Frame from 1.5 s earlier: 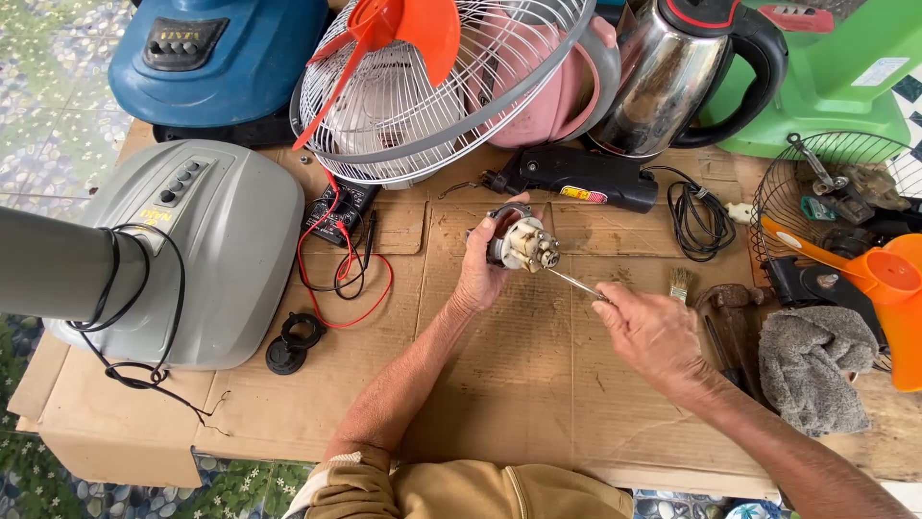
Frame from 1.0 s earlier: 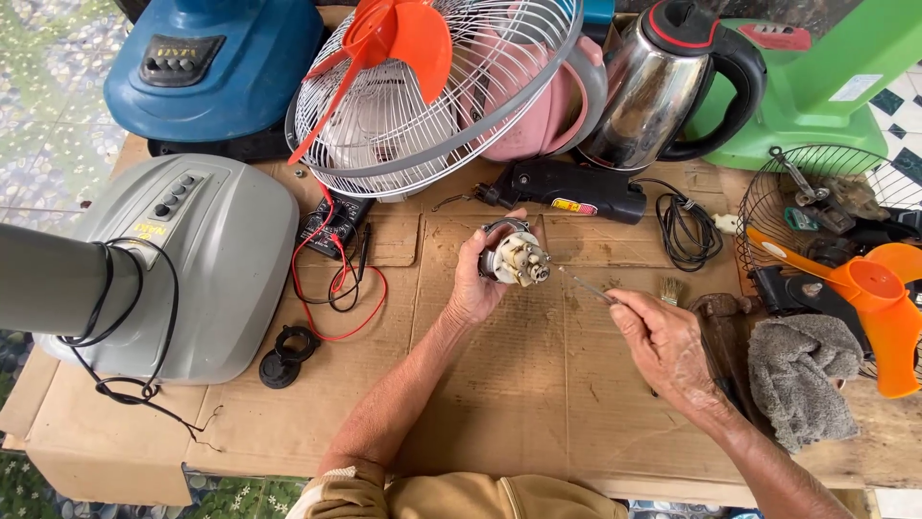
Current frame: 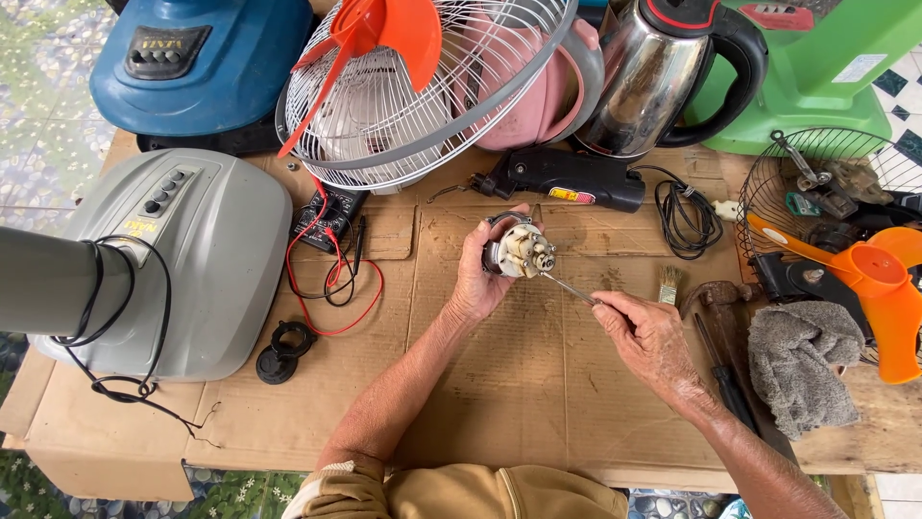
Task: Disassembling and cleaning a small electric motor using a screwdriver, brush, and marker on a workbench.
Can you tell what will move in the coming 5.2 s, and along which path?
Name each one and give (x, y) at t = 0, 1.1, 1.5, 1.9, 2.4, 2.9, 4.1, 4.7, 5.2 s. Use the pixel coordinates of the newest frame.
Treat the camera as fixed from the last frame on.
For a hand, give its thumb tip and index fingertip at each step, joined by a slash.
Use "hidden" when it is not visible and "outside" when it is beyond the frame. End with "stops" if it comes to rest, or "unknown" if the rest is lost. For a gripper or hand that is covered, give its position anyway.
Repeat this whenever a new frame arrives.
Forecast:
left hand: (480, 222)/(523, 206) (498, 232)/(524, 215) (496, 226)/(522, 212) (497, 226)/(521, 209) (499, 225)/(519, 212) (495, 222)/(517, 210) (478, 236)/(511, 226) (468, 239)/(508, 225) (468, 239)/(505, 222)
right hand: (602, 309)/(594, 306) (606, 316)/(600, 295) (612, 300)/(610, 288) (594, 295)/(610, 286) (618, 294)/(613, 296) (603, 303)/(612, 295) (586, 303)/(612, 302) (580, 308)/(604, 299) (589, 295)/(604, 296)

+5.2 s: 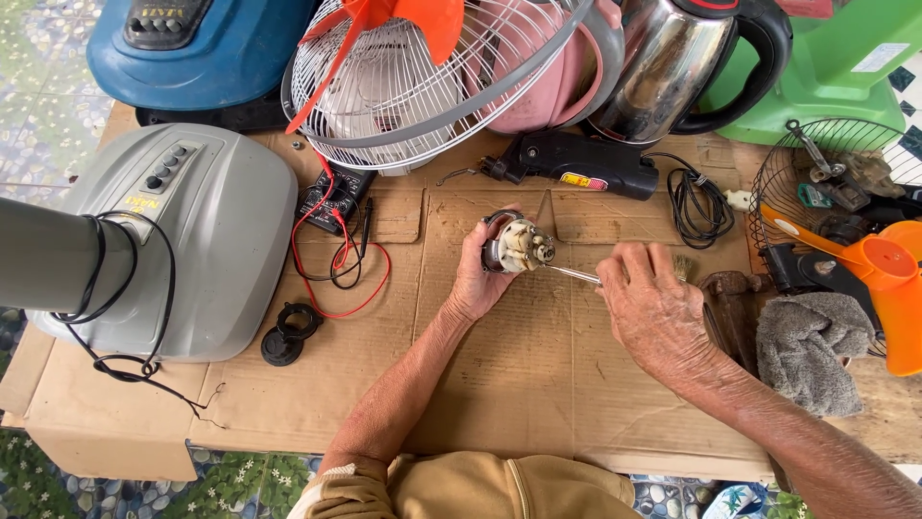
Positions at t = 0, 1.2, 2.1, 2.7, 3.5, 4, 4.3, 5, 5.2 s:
small electric motor with white plastic end: (516, 244) (510, 238) (517, 243) (521, 246) (531, 256) (531, 260) (528, 256) (520, 250) (516, 248)
left hand: (479, 223)/(516, 207) (471, 219)/(506, 201) (483, 224)/(517, 203) (490, 227)/(516, 203) (507, 235)/(528, 216) (508, 238)/(534, 218) (499, 230)/(527, 211) (487, 225)/(516, 211) (480, 222)/(508, 207)
right hand: (603, 282)/(619, 284) (603, 293)/(603, 281) (597, 284)/(587, 280) (598, 286)/(589, 277) (605, 304)/(593, 287) (592, 299)/(603, 283) (599, 294)/(612, 302) (596, 268)/(609, 275) (594, 283)/(607, 285)

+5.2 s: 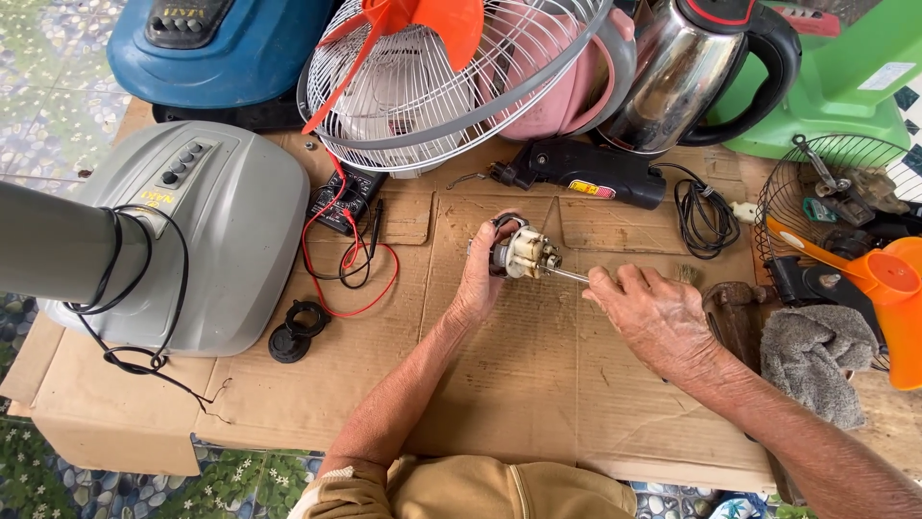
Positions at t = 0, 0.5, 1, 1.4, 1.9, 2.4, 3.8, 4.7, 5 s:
thin metal screwdriver: (586, 280) (588, 297) (586, 310) (593, 313) (592, 305) (593, 295) (581, 264) (586, 267) (591, 272)
left hand: (486, 224)/(514, 210) (485, 222)/(515, 199) (481, 231)/(513, 194) (499, 243)/(527, 201) (493, 242)/(524, 204) (500, 235)/(526, 210) (462, 219)/(508, 204) (486, 235)/(519, 210) (484, 235)/(516, 211)
right hand: (598, 286)/(611, 289) (593, 301)/(587, 316) (595, 304)/(582, 331) (603, 315)/(594, 337) (599, 310)/(594, 308) (607, 307)/(609, 291) (588, 270)/(581, 265) (594, 274)/(582, 269) (616, 277)/(588, 271)

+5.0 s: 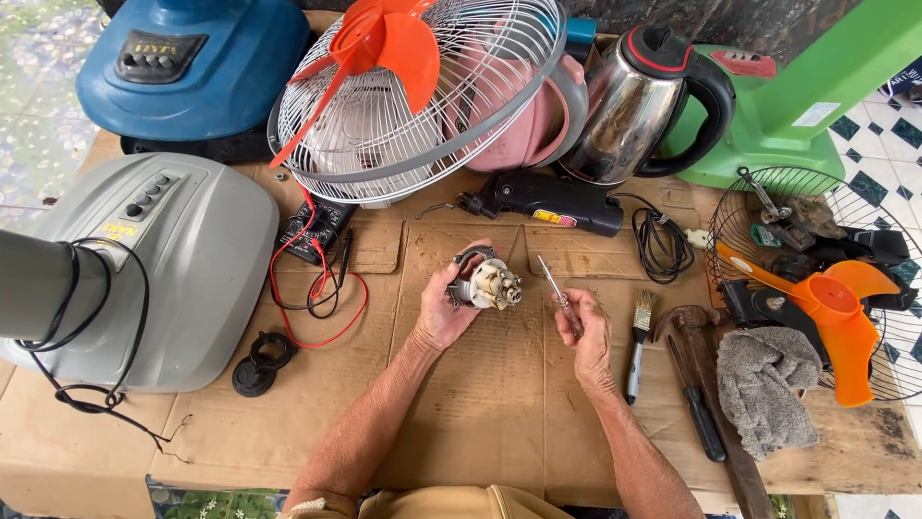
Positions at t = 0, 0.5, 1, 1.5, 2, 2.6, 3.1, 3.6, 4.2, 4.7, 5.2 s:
small electric motor with white plastic end: (484, 281) (486, 282) (483, 276) (484, 281) (485, 271) (471, 267) (472, 267) (472, 269) (472, 268) (475, 272) (477, 277)
thin metal screwdriver: (560, 298) (570, 286) (558, 300) (551, 303) (574, 299) (547, 310) (542, 312) (544, 311) (544, 313) stops
left hand: (454, 265)/(486, 241) (456, 267)/(489, 242) (451, 262)/(481, 234) (453, 263)/(482, 235) (451, 254)/(482, 229) (435, 252)/(464, 226) (438, 252)/(463, 226) (439, 253)/(464, 225) (442, 255)/(462, 227) (453, 262)/(462, 224) (459, 269)/(473, 230)
right hand: (584, 304)/(558, 298) (571, 297)/(567, 284) (560, 308)/(561, 294) (560, 309)/(556, 298) (586, 303)/(577, 292) (558, 315)/(557, 303) (555, 314)/(552, 306) (558, 311)/(552, 307) (557, 312)/(551, 308) (556, 314)/(545, 318) (557, 309)/(544, 317)

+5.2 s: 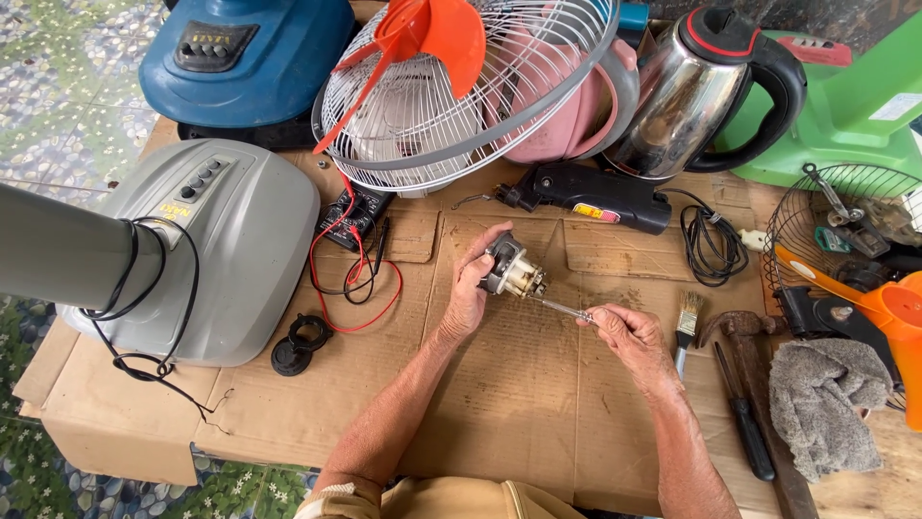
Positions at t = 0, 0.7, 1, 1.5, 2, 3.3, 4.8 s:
left hand: (494, 260)/(510, 221) (489, 255)/(505, 220) (484, 252)/(500, 219) (484, 252)/(498, 219) (483, 252)/(499, 221) (478, 249)/(511, 226) (491, 262)/(512, 226)
right hand: (593, 307)/(579, 314) (590, 313)/(588, 307) (585, 320)/(585, 311) (585, 321)/(587, 307) (588, 319)/(586, 307) (596, 318)/(596, 305) (601, 315)/(600, 300)

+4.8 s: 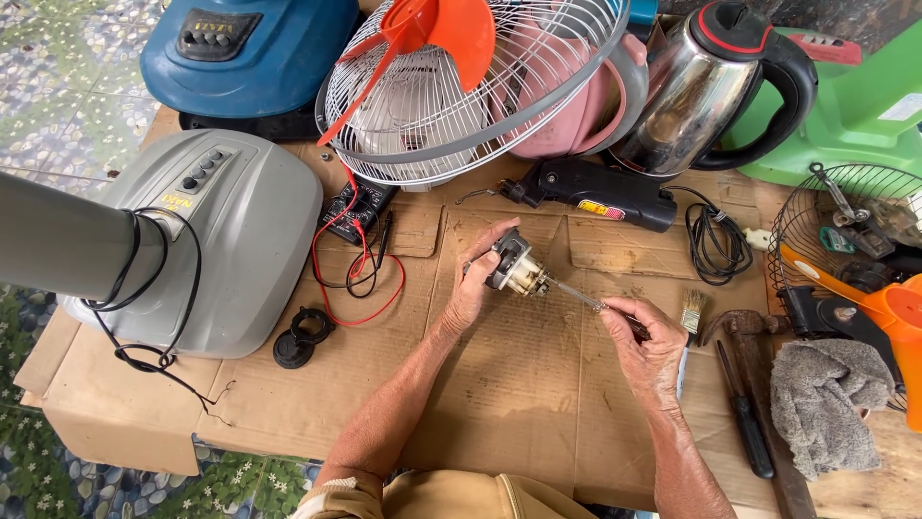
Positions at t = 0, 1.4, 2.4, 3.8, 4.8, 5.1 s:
thin metal screwdriver: (599, 306) (620, 302) (579, 313) (584, 318) (590, 318) (583, 312)
left hand: (497, 255)/(519, 219) (486, 237)/(516, 220) (478, 231)/(505, 222) (490, 242)/(514, 217) stops
right hand: (606, 310)/(606, 295) (627, 311)/(623, 300) (581, 327)/(582, 314) (589, 322)/(589, 314) stops

